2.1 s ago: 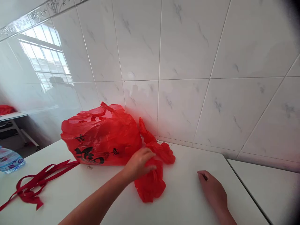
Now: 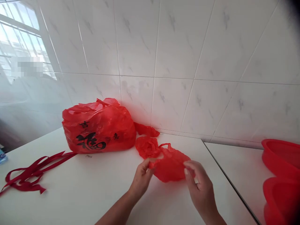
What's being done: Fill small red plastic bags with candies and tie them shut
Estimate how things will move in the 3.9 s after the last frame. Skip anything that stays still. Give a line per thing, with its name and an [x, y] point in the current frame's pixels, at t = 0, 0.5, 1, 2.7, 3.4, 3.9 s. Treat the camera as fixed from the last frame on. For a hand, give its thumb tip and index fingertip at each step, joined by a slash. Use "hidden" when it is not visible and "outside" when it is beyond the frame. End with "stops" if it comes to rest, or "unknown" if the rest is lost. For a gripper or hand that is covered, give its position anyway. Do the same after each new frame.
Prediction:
small red plastic bag: [171, 166] [184, 192] [175, 198] [175, 168] [163, 171] [179, 174]
left hand: [155, 164]/[159, 166] [155, 205]/[157, 204] [171, 180]/[176, 181] [162, 171]/[160, 158] unknown
right hand: [188, 170]/[184, 164] [204, 180]/[202, 180] [191, 178]/[190, 183] unknown

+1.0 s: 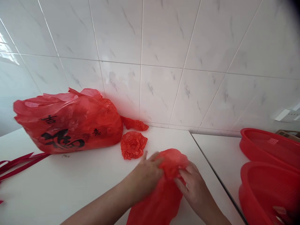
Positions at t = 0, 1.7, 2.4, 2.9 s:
small red plastic bag: [162, 191] [164, 161] [152, 165] [167, 166]
left hand: [156, 177]/[161, 177] [149, 167]/[147, 153] unknown

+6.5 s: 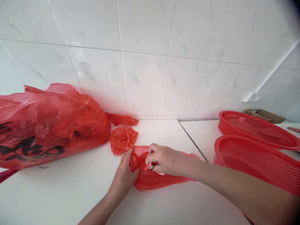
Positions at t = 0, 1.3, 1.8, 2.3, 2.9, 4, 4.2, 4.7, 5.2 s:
small red plastic bag: [162, 174] [158, 164] [155, 164] [158, 162] [155, 145] [154, 150] stops
left hand: [136, 167]/[134, 149] [131, 166]/[126, 151] [130, 168]/[127, 151] [134, 178]/[133, 156] [111, 125]/[112, 127] [147, 135]/[146, 139] [144, 132]/[145, 137] [145, 135]/[145, 139] [129, 166]/[129, 171]

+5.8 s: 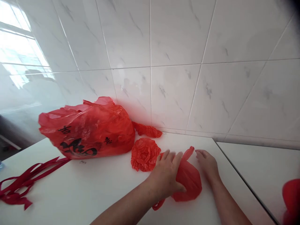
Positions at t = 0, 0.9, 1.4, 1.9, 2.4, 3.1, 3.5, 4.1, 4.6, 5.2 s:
small red plastic bag: [145, 154] [145, 154] [145, 154] [157, 179] [165, 172] [160, 168] [160, 171] [164, 172] [171, 179] [174, 181]
right hand: [197, 152]/[195, 152] [191, 157]/[188, 157] [151, 177]/[147, 174] [179, 190]/[171, 192] [176, 177]/[175, 165] [183, 169]/[182, 166] [187, 168]/[185, 162] [198, 165]/[198, 165] [176, 185]/[172, 189] [190, 183]/[182, 169]

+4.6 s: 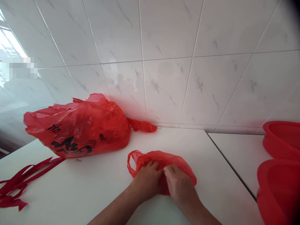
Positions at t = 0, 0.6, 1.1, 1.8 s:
left hand: [163, 186]/[166, 176] [147, 161]/[145, 149] [136, 156]/[135, 160] [143, 162]/[146, 163]
right hand: [171, 174]/[166, 178] [184, 172]/[176, 159] [190, 170]/[176, 158] [171, 179]/[165, 166]

